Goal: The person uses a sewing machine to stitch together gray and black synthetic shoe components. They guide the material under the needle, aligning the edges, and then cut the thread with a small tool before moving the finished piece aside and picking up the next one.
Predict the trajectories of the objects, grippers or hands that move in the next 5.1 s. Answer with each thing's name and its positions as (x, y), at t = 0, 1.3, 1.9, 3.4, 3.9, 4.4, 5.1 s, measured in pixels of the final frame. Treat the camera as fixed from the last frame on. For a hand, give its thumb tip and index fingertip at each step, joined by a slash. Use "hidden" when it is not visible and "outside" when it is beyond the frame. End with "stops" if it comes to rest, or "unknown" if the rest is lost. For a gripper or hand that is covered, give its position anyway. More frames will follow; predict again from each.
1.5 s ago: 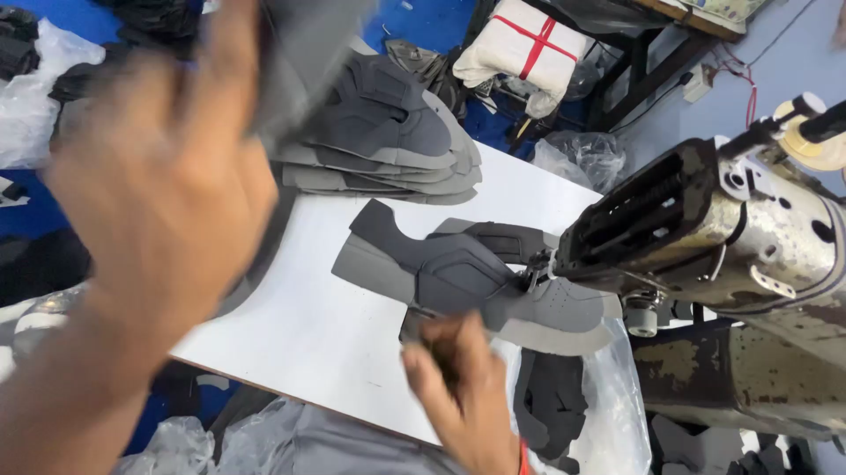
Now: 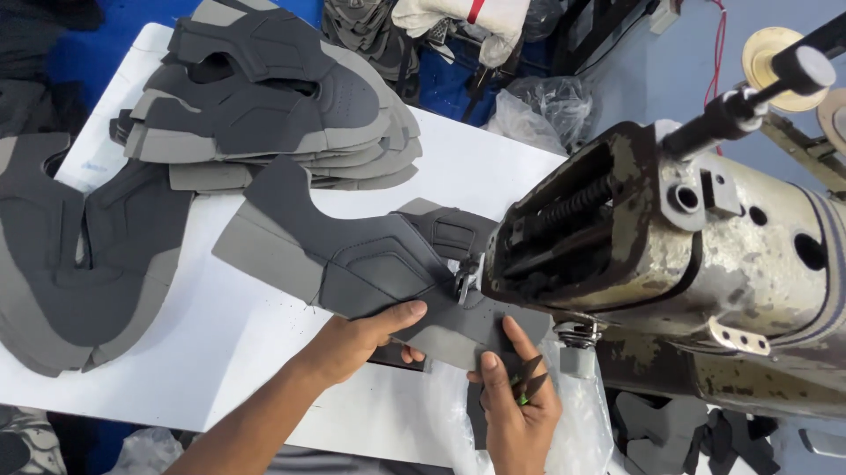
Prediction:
green-handled thread snips: (527, 384) hidden hidden hidden outside outside outside
gray and black shoe upper: (403, 277) (416, 236) (436, 225) stops
gray and black shoe upper: (82, 270) (82, 270) (82, 270) (491, 432) (474, 411) (467, 418) (464, 433)
gray and black side panel: hidden hidden hidden hidden (443, 368) (436, 377) (426, 376)
left hand: (417, 304)/(425, 306) (435, 291)/(442, 282) (154, 316)/(159, 301) (427, 463)/(438, 420) (395, 436)/(415, 449) outside/(426, 446) outside/(423, 429)
right hand: (487, 358)/(507, 324) (572, 455)/(574, 442) (613, 246)/(622, 230) unknown

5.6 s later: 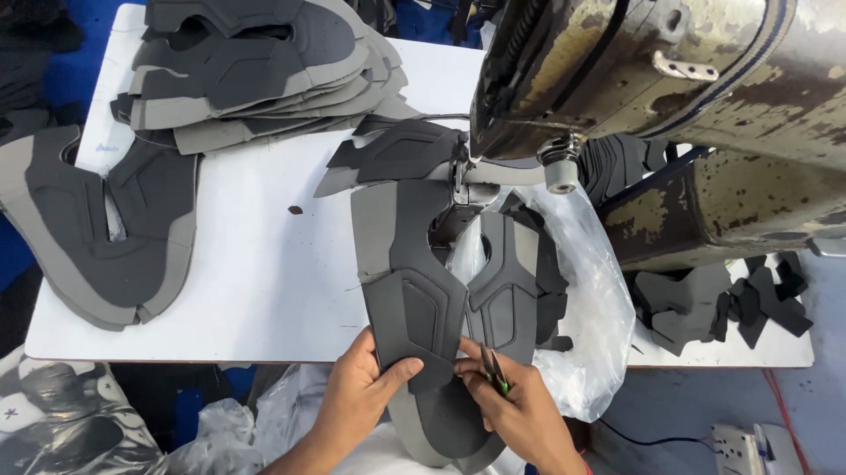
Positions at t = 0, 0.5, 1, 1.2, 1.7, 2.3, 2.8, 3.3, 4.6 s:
green-handled thread snips: (494, 372) (495, 366) (521, 374) (569, 362) (569, 380) (503, 373) (537, 392) (557, 399) (533, 371)
gray and black shoe upper: (449, 323) (448, 323) (450, 319) (454, 329) (465, 331) (460, 317) (472, 320) (496, 322) (473, 298)
gray and black side panel: (410, 284) (409, 280) (408, 280) (410, 285) (403, 280) (416, 284) (460, 288) (488, 285) (458, 272)
left hand: (416, 362)/(413, 334) (416, 359)/(414, 334) (433, 370)/(436, 359) (434, 372)/(438, 364) (429, 364)/(428, 355) (437, 380)/(437, 357) (450, 391)/(448, 357) (463, 326)/(421, 325) (431, 265)/(432, 272)
right hand: (472, 379)/(459, 343) (459, 374)/(462, 344) (488, 366)/(495, 343) (534, 349)/(547, 340) (526, 369)/(536, 359) (466, 379)/(473, 343) (488, 384)/(506, 350) (508, 385)/(536, 358) (482, 375)/(529, 311)

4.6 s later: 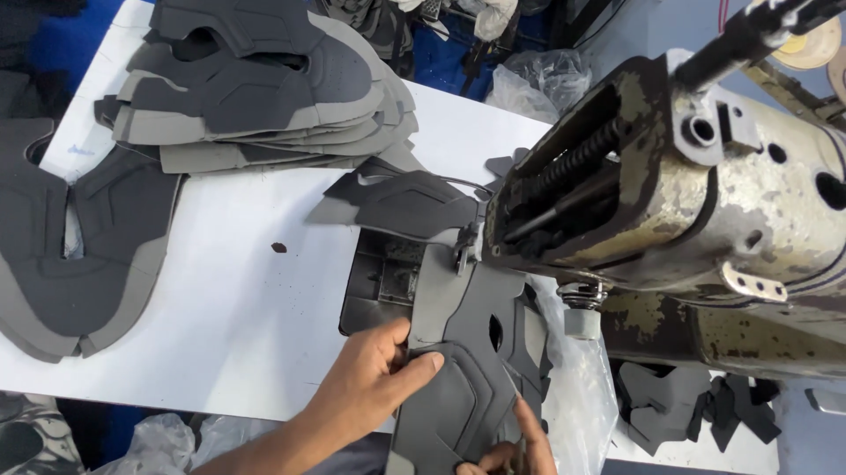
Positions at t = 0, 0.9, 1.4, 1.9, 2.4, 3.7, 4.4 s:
green-handled thread snips: (520, 462) (537, 382) (540, 360) (543, 314) (509, 309) (495, 368) (535, 415)
gray and black shoe upper: (469, 376) (467, 323) (475, 304) (475, 280) (432, 289) (430, 267) (466, 288)
gray and black side panel: (460, 350) (465, 287) (465, 265) (465, 229) (461, 229) (444, 200) (456, 192)
left hand: (439, 359)/(437, 361) (452, 278)/(435, 284) (433, 336)/(427, 281) (440, 286)/(432, 263) (437, 241)/(460, 232) (435, 251)/(461, 215) (437, 249)/(444, 224)
right hand: (465, 457)/(523, 392) (480, 379)/(533, 321) (482, 358)/(535, 297) (490, 322)/(509, 329) (458, 309)/(484, 268) (456, 352)/(454, 346) (498, 372)/(525, 356)

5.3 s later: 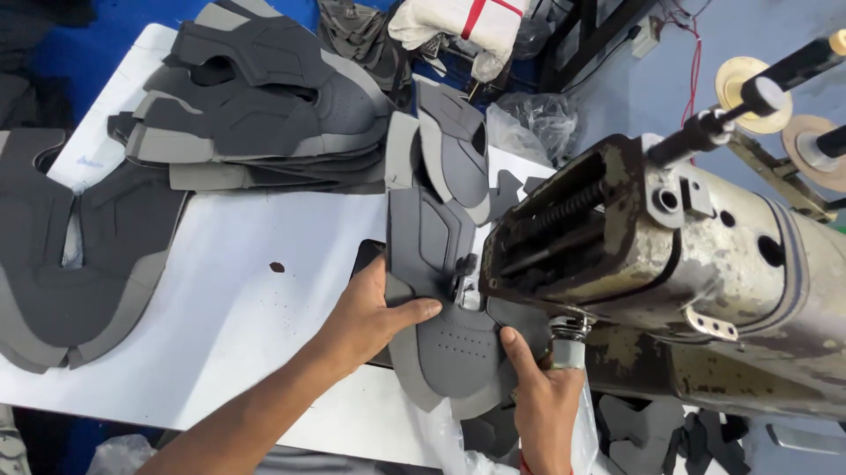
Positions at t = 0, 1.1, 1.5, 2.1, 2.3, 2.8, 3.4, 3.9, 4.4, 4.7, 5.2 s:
green-handled thread snips: hidden (538, 379) (542, 376) (433, 359) (353, 287) (332, 277) (328, 287) (342, 331) (445, 358) (486, 369) (536, 382)
gray and black shoe upper: (453, 148) (443, 163) (484, 55) (119, 165) (120, 183) (112, 198) (113, 209) (58, 147) (257, 81) stops
gray and black shoe upper: (456, 290) (459, 290) (461, 282) (469, 416) (469, 416) (469, 416) (469, 416) (469, 416) (469, 416) (439, 338) (435, 297)
gray and black side panel: (423, 224) (427, 242) (440, 210) (349, 248) (349, 248) (349, 248) (349, 248) (349, 248) (349, 248) (374, 297) (379, 252)
left hand: (439, 308)/(433, 265) (417, 128)/(400, 144) (481, 15)/(471, 29) (220, 209)/(205, 189) (214, 254)/(209, 238) (193, 266)/(185, 236) (181, 286)/(176, 257) (111, 234)/(88, 200) (269, 177)/(287, 221) (361, 270)/(382, 333) (426, 300)/(427, 310)
right hand: (508, 333)/(512, 353) (511, 347)/(522, 366) (509, 345)/(525, 375) (401, 356)/(449, 330) (304, 286)/(378, 265) (281, 266)/(355, 254) (279, 270)/(342, 268) (288, 322)/(332, 317) (419, 425)/(421, 411) (481, 416)/(504, 378) (498, 356)/(510, 328)

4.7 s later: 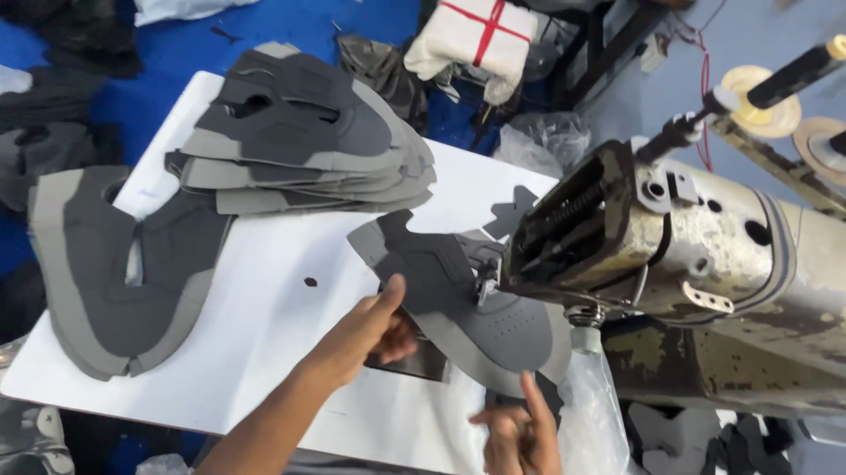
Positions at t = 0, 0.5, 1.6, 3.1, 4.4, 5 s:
green-handled thread snips: (509, 359) (559, 378) (583, 409) hidden hidden outside
gray and black shoe upper: (465, 301) (457, 285) (440, 243) (432, 268) stops
gray and black shoe upper: (132, 284) (132, 284) (132, 284) (132, 297) (449, 439) (451, 430)
gray and black side panel: (412, 261) (409, 236) (387, 235) (417, 268) stops
left hand: (391, 275)/(411, 335) (451, 301)/(451, 313) (460, 267)/(460, 275) (127, 298)/(27, 286) (411, 460)/(419, 437) outside/(408, 471)
right hand: (508, 417)/(529, 381) (521, 354)/(530, 329) (566, 385)/(554, 375) (639, 329)/(653, 343) unknown

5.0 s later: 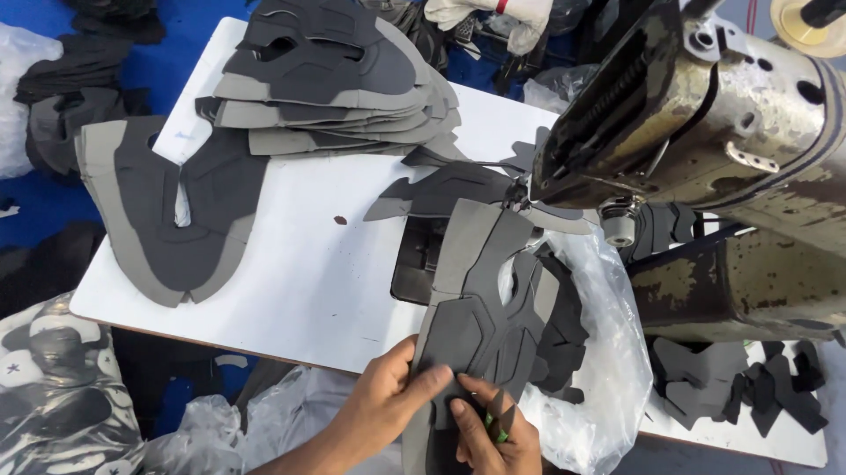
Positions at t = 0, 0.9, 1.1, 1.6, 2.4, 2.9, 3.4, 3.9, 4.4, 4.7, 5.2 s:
green-handled thread snips: (500, 417) (512, 406) (509, 408) (508, 398) (587, 415) (589, 413) (590, 404) (531, 388) (554, 454) stops
gray and black shoe upper: (482, 336) (491, 329) (495, 327) (504, 327) (518, 329) (519, 329) (513, 326) (507, 326) (510, 356) (519, 351) (516, 351)
gray and black side panel: (473, 297) (453, 302) (453, 300) (457, 296) (441, 287) (441, 287) (439, 284) (448, 301) (503, 327) (523, 321) (520, 323)
left hand: (442, 370)/(444, 368) (439, 373)/(441, 343) (440, 372)/(437, 346) (446, 376)/(446, 362) (461, 375)/(454, 370) (464, 373)/(457, 370) (465, 371)/(458, 366) (472, 387)/(470, 375) (488, 429)/(483, 404) (506, 394)/(476, 355) (500, 372)/(462, 368)
right hand: (459, 408)/(463, 385) (493, 394)/(487, 371) (484, 403)/(477, 374) (468, 399)/(476, 383) (536, 399)/(557, 365) (539, 398)/(559, 363) (546, 391)/(557, 365) (488, 383)/(497, 356) (507, 434)/(525, 413) (515, 429)/(546, 400) (518, 434)/(559, 401)

